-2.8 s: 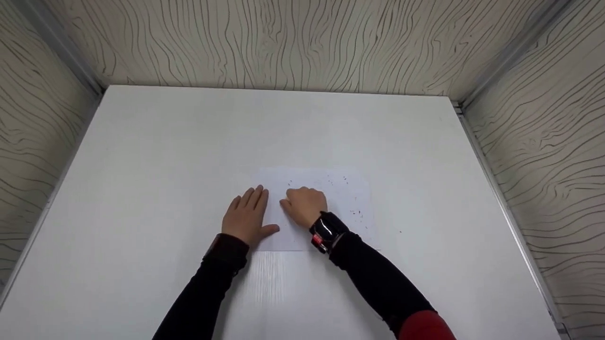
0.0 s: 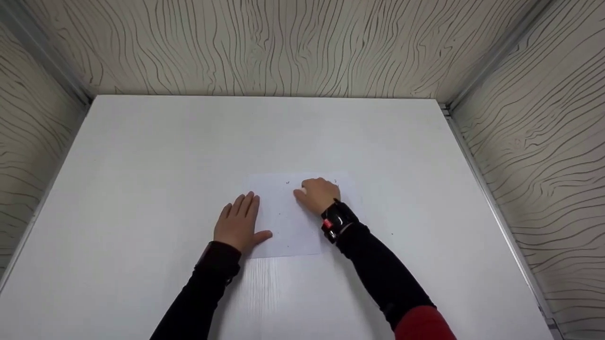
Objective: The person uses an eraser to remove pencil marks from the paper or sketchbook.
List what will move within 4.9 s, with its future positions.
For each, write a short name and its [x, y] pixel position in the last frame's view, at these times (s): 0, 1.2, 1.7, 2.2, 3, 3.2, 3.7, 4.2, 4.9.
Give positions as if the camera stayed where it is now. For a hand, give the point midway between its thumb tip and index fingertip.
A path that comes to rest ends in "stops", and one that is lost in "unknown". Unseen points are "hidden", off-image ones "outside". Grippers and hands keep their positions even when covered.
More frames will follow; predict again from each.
small white eraser: [303, 190] [358, 204] [372, 205] [398, 196] [409, 199] stops
right hand: [314, 197] [366, 218] [379, 216] [406, 206] [421, 208] [419, 207] [383, 208] [364, 222] [362, 222]

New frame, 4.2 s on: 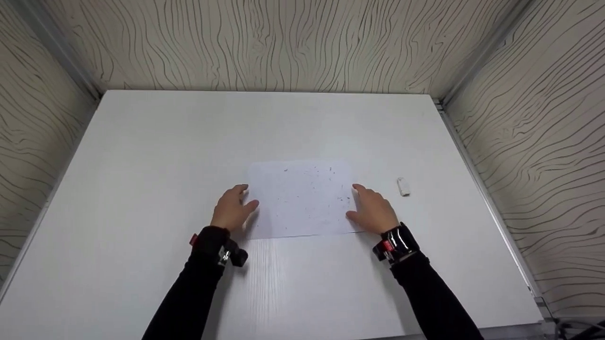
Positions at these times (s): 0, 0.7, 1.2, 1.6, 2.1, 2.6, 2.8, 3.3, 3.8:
white sheet of paper: [302, 197] [303, 197] [302, 197] [304, 199] [319, 188] [346, 136] [361, 157] [361, 152] hidden
left hand: [260, 201] [261, 194] [256, 195] [265, 199] [286, 193] [320, 176] [331, 180] [330, 173] unknown
right hand: [360, 207] [357, 207] [357, 207] [361, 205] [381, 191] [393, 188] [390, 191] [385, 195] unknown

